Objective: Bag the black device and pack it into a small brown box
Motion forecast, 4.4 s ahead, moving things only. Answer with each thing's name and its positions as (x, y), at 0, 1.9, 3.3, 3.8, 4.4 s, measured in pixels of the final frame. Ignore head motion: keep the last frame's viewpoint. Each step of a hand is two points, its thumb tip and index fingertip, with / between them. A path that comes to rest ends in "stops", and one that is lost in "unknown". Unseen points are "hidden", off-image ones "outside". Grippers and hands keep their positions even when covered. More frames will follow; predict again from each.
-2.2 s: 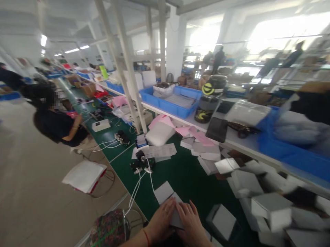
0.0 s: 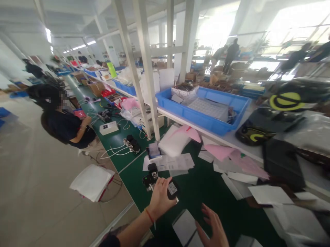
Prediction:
black device with metal valve and white cable: (172, 190) outside (202, 236) (199, 224) (205, 238)
left hand: (174, 197)/(172, 178) outside outside/(198, 217) (219, 243)/(194, 209) (213, 222)/(212, 236)
right hand: (199, 224)/(202, 208) outside outside outside (222, 246)/outside

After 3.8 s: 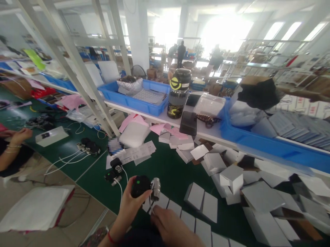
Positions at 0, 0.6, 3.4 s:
black device with metal valve and white cable: (144, 187) (151, 193) (165, 199)
left hand: (150, 188)/(140, 178) (147, 178)/(151, 188) (156, 195)/(155, 201)
right hand: (153, 218)/(152, 225) (161, 193)/(158, 201) (169, 209)/(170, 203)

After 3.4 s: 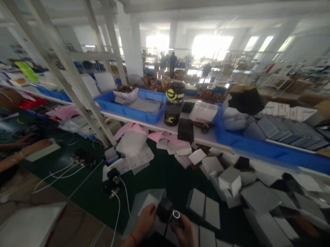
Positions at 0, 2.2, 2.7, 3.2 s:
black device with metal valve and white cable: (168, 212) (155, 214) stops
clear bubble wrap bag: (144, 205) (164, 228) (168, 223) (162, 217)
left hand: (157, 208)/(157, 215) (153, 240)/(158, 243) unknown

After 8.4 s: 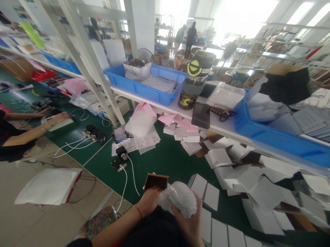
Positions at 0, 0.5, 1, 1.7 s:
black device with metal valve and white cable: (180, 199) (157, 189) (150, 183) hidden
clear bubble wrap bag: (178, 198) (157, 189) (150, 183) (157, 179)
small open box, brown inside and white outside: (157, 184) (154, 182) (156, 177) (157, 181)
left hand: (158, 195)/(162, 197) (146, 183)/(146, 189) (148, 188)/(151, 186) (156, 191)/(161, 186)
right hand: (175, 203)/(190, 192) (162, 191)/(159, 184) (155, 188)/(153, 179) (156, 190)/(155, 184)

